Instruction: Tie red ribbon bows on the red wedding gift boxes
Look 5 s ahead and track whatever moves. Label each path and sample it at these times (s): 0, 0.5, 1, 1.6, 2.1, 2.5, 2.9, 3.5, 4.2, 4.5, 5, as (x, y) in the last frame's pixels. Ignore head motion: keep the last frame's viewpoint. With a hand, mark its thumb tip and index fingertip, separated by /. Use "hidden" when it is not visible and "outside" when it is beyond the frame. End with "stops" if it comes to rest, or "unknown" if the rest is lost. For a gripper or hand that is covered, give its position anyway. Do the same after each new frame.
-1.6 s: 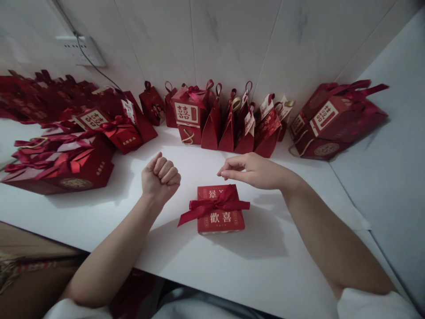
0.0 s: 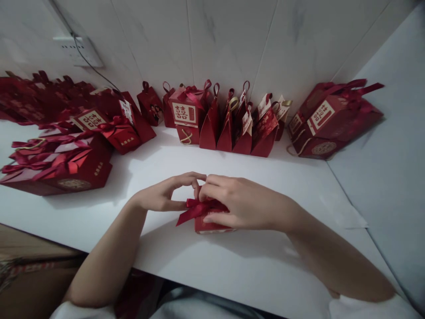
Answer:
red square gift box with ribbon bow: (214, 213) (215, 212) (211, 210) (211, 205) (212, 214) (212, 214) (213, 213) (217, 203) (214, 204) stops
left hand: (189, 206)/(199, 201) (192, 206)/(192, 211) (209, 191)/(192, 198) (211, 193)/(191, 196) (211, 210)/(205, 200) (211, 209)/(207, 205) (214, 204)/(209, 205) (212, 193)/(206, 193) (210, 197)/(191, 195) (207, 197)/(191, 197) (202, 174)/(193, 198)
right hand: (209, 213)/(208, 209) (223, 209)/(219, 219) (234, 225)/(242, 230) (203, 252)/(200, 264) (226, 208)/(224, 212) (226, 202)/(227, 199) (224, 199)/(235, 203) (222, 185)/(228, 189) (230, 191)/(237, 197) (230, 192)/(234, 197) (231, 192)/(232, 196)

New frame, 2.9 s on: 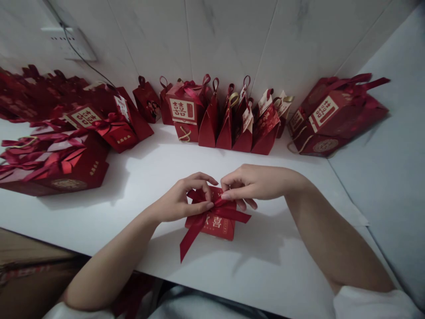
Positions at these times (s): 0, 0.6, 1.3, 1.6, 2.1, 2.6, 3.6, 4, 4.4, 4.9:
red square gift box with ribbon bow: (212, 214) (216, 203) (214, 204) (215, 204) (212, 203) (218, 203) (217, 206) (220, 208) (220, 206) (228, 192)
left hand: (213, 205)/(209, 205) (211, 193)/(205, 193) (209, 198)/(190, 196) (206, 198)/(190, 198) (201, 173)/(192, 199) (198, 194)/(197, 199) (213, 199)/(203, 194) (217, 202)/(214, 200) (216, 212)/(217, 194) (219, 220)/(209, 157)
right hand: (224, 200)/(235, 203) (222, 185)/(228, 188) (231, 191)/(237, 197) (230, 192)/(234, 197) (231, 192)/(232, 196) (234, 193)/(237, 197) (232, 193)/(239, 198) (231, 188)/(231, 195) (232, 183)/(229, 186) (251, 161)/(241, 154)

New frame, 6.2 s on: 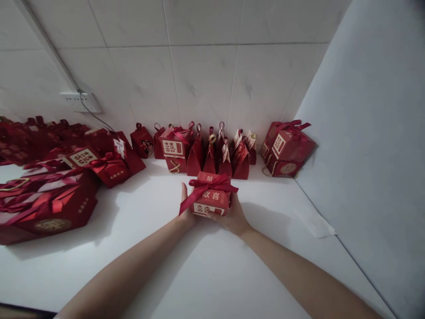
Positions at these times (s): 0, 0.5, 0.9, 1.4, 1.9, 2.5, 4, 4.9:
red square gift box with ribbon bow: (212, 194) (205, 204) (219, 194) (216, 187) (211, 184) (213, 181) (209, 183) (208, 175)
left hand: (186, 183)/(208, 183) (200, 191)/(205, 182) (202, 194)/(204, 175) (203, 193)/(203, 178) (194, 186)/(203, 180) (201, 187)/(205, 177) (195, 185)/(213, 193) (192, 184)/(213, 193)
right hand: (208, 214)/(221, 188) (208, 223)/(222, 186) unknown

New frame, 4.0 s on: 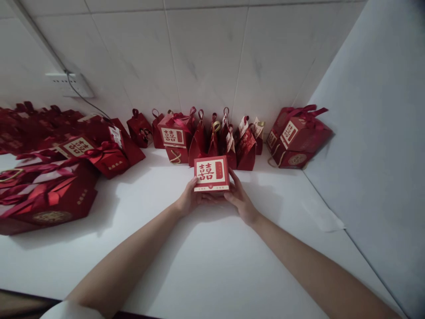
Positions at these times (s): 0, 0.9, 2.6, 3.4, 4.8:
red square gift box with ribbon bow: (212, 175) (211, 166) (213, 175) (210, 203) (182, 215)
left hand: (197, 177)/(216, 184) (194, 175)/(216, 185) (212, 188)/(184, 157) (196, 172)/(203, 176) (187, 186)/(190, 167)
right hand: (226, 193)/(229, 168) (219, 200)/(222, 175) (237, 183)/(231, 171) (244, 177)/(233, 197) (244, 177)/(224, 181)

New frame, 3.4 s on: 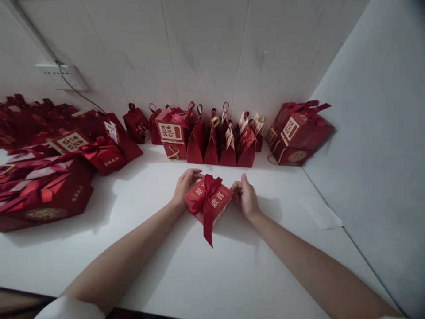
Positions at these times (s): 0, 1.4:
red square gift box with ribbon bow: (209, 200) (180, 213)
left hand: (194, 169)/(201, 173) (185, 184)/(188, 163)
right hand: (243, 174)/(231, 194) (242, 174)/(222, 178)

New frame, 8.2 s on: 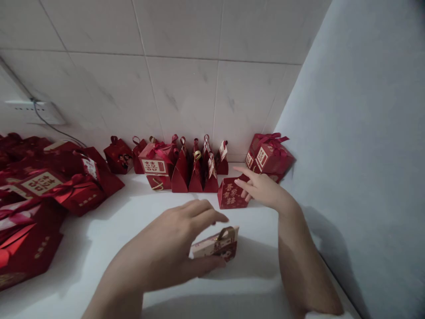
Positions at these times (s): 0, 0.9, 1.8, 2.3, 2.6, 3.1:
red triangular gift box with gold loop and tag: (216, 246) (197, 219) (201, 214) stops
red triangular gift box with red loop and gold print: (233, 193) (236, 160) stops
red triangular gift box with cream tag: (211, 175) (211, 175) (211, 175) (211, 175) (215, 174) (228, 178)
left hand: (221, 260)/(229, 229) (186, 204)/(177, 217) (136, 165)/(137, 174) (146, 172)/(159, 170) (150, 173)/(159, 171) (152, 172)/(157, 169)
right hand: (237, 182)/(233, 172) (237, 160)/(243, 158) (235, 176)/(245, 168) (234, 174)/(238, 166) (210, 185)/(219, 167) (229, 176)/(231, 181)

